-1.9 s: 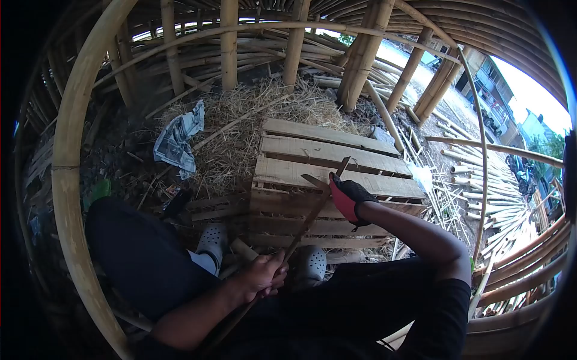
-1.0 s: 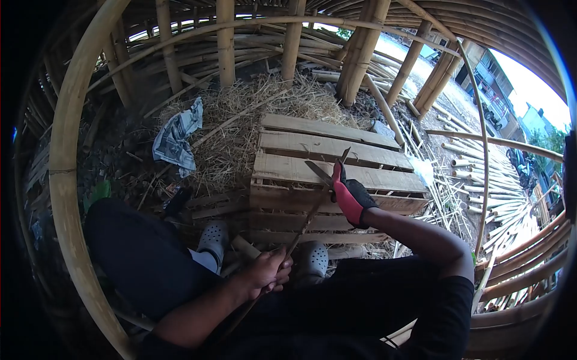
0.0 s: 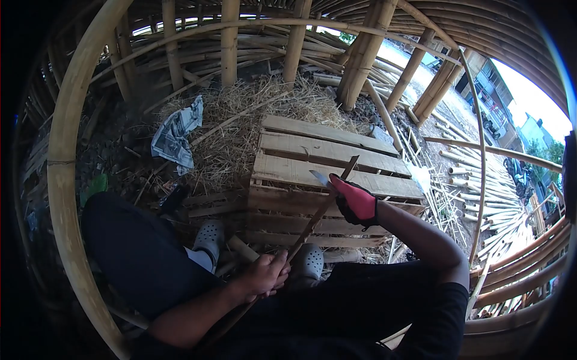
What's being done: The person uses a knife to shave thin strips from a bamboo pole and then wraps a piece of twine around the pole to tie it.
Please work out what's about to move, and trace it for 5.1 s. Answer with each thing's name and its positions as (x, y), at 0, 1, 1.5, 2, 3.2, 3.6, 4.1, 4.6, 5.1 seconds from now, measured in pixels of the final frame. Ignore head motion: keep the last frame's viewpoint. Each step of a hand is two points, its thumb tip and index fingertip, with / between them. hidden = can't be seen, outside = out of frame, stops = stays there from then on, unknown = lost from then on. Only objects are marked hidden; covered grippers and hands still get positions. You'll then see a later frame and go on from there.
thin bamboo strip: (298, 245) (297, 245) (296, 245) (295, 247) (296, 240) (291, 233) (286, 234) (286, 234) (273, 213)
green-handled knife: (329, 184) (332, 183) (324, 192) (320, 198) (317, 189) (316, 184) (308, 186) (312, 187) (303, 138)
left hand: (286, 250)/(283, 272) (286, 246)/(284, 269) (284, 248)/(282, 272) (283, 254)/(280, 277) (283, 246)/(281, 267) (279, 240)/(281, 263) (274, 240)/(277, 260) (276, 234)/(278, 254) (256, 219)/(268, 243)
right hand: (333, 172)/(338, 194) (338, 171)/(341, 195) (333, 194)/(328, 179) (326, 197)/(324, 193) (325, 192)/(322, 203) (323, 191)/(330, 188) (315, 194)/(318, 189) (320, 188)/(321, 186) (309, 147)/(314, 146)

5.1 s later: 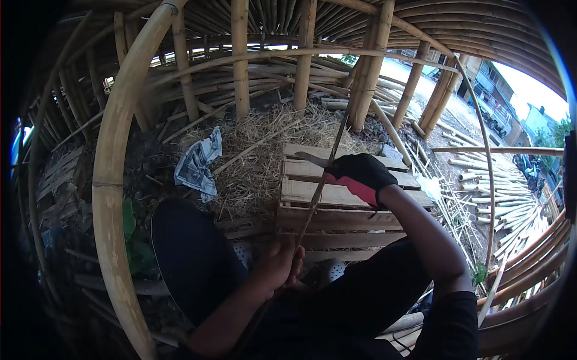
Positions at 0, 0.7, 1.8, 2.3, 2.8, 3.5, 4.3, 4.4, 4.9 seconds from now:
thin bamboo strip: (305, 228) (311, 241) (305, 247) (306, 248) (309, 256) (306, 251) stops
green-handled knife: (325, 164) (324, 192) (328, 211) (328, 209) (328, 209) (328, 208) (333, 210) (333, 205) (328, 201)
left hand: (291, 233)/(301, 254) (299, 243)/(303, 263) (294, 253)/(298, 271) (294, 253)/(298, 273) (298, 260)/(300, 279) (297, 255)/(299, 273) stops
right hand: (330, 171)/(333, 170) (332, 186)/(339, 202) (330, 212)/(335, 203) (332, 214)/(332, 212) (333, 222)/(343, 219) (335, 210)/(341, 207) (343, 212)/(342, 210) (345, 209)/(341, 207) (339, 206)/(339, 200)

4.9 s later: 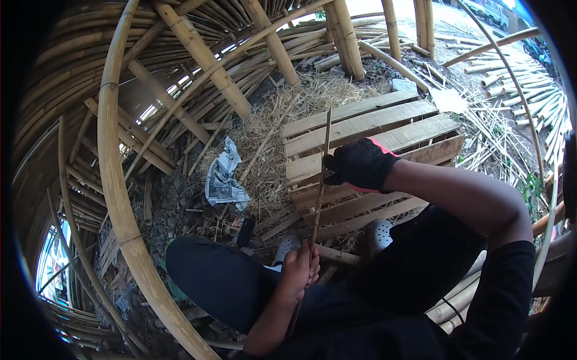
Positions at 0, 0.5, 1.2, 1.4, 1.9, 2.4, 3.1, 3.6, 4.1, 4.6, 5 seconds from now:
thin bamboo strip: (321, 225) (319, 224) (326, 226) (326, 226) (330, 231) (318, 225) (321, 229) (324, 231) (310, 214) (302, 192) (292, 201)
green-handled knife: (325, 171) (323, 179) (329, 179) (331, 182) (336, 187) (335, 172) (332, 176) (335, 175) (315, 162) (309, 101) (304, 93)
right hand: (338, 172)/(338, 165) (329, 176)/(342, 189) (329, 164)/(348, 182) (327, 162)/(342, 184) (329, 175)/(347, 191) (338, 184)/(344, 170) (344, 183)/(346, 179) (348, 189)/(343, 192) (319, 159)/(327, 171) (296, 104)/(308, 127) (294, 103)/(298, 120)

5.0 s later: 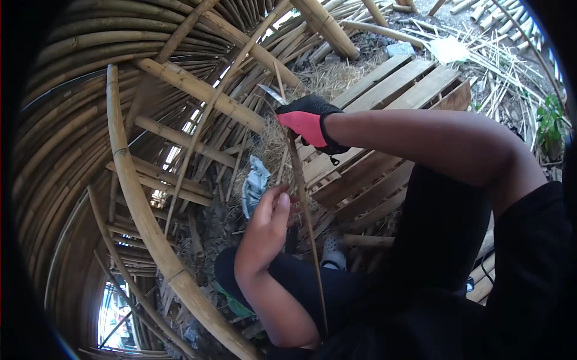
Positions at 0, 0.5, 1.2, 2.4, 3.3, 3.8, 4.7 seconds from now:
thin bamboo strip: (305, 205) (309, 211) (304, 198) (306, 199) (300, 205) (315, 202) (322, 203)
green-handled knife: (283, 102) (287, 115) (283, 119) (283, 116) (295, 175) (308, 185) (325, 176)
left hand: (283, 191)/(291, 188) (295, 170)/(290, 154) (272, 176)/(278, 155) (299, 189)/(305, 170) (282, 190)/(304, 186) (304, 190)/(324, 189) (308, 190)/(328, 204)
right hand: (277, 115)/(288, 128) (279, 130)/(288, 138) (276, 135)/(289, 146) (274, 129)/(288, 139) (305, 176)/(298, 167) (319, 179)/(316, 167) (300, 163)/(335, 182)

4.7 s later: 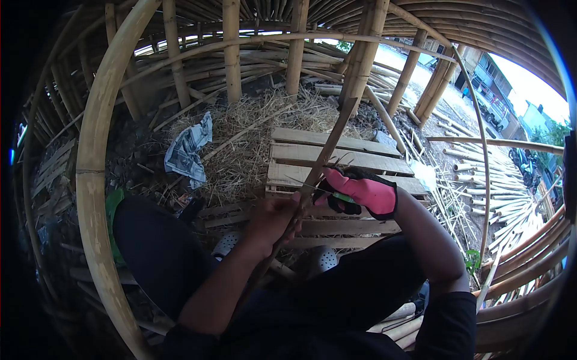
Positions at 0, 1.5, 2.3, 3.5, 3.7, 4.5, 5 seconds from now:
thin bamboo strip: (299, 209) (298, 205) (302, 205) (306, 212) (306, 211) (308, 208) (312, 208)
green-handled knife: (328, 192) (322, 191) (322, 190) (319, 201) (321, 202) (322, 204) (326, 202)
left hand: (298, 191)/(302, 213) (295, 189)/(300, 211) (298, 192)/(303, 214) (307, 203)/(309, 215) (306, 204)/(308, 214) (305, 200)/(310, 213) (307, 193)/(310, 219)
right hand: (328, 169)/(323, 201) (330, 184)/(324, 188) (345, 143)/(329, 154) (328, 213)/(319, 210) (322, 215)/(323, 206) (329, 203)/(332, 195) (329, 208)/(333, 195)

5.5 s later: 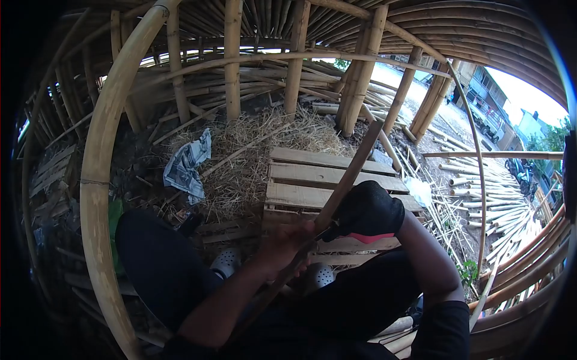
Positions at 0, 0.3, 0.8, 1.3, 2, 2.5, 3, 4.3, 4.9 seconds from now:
thin bamboo strip: (317, 230) (326, 234) (329, 235) (321, 220) (328, 225) (322, 229) (324, 231) (322, 228) (315, 223)
green-handled knife: (329, 227) (336, 234) (338, 238) (352, 180) (352, 195) (344, 240) hidden (354, 152) (347, 173)
left hand: (313, 221)/(313, 241) (320, 227)/(317, 252) (321, 230)/(320, 255) (309, 226)/(312, 252) (317, 241)/(314, 260) (316, 234)/(315, 252) (319, 236)/(316, 253) (317, 232)/(310, 251) (302, 239)/(301, 265)
right hand: (339, 230)/(338, 221) (344, 238)/(345, 226) (348, 236)/(347, 228) (348, 196)/(354, 187) (352, 203)/(358, 195) (357, 254)/(348, 242) (374, 135)/(369, 146) (358, 157)/(359, 156) (339, 180)/(340, 168)

